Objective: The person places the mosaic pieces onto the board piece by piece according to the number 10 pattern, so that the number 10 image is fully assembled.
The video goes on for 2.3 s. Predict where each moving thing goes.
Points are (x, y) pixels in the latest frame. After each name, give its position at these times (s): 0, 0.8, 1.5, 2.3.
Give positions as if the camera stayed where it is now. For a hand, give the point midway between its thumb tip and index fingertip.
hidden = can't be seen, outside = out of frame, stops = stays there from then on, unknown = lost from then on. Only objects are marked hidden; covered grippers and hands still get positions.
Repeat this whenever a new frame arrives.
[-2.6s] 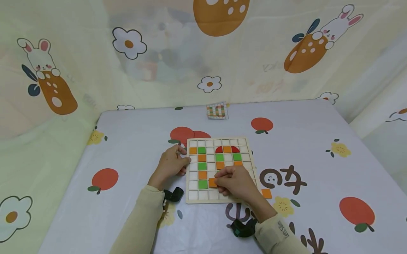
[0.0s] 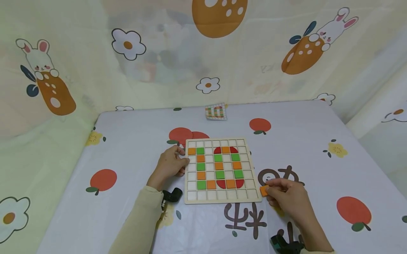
orange square mosaic tile: (265, 190) (214, 183) (193, 184) (192, 186)
right hand: (269, 183) (221, 178) (201, 178) (200, 179)

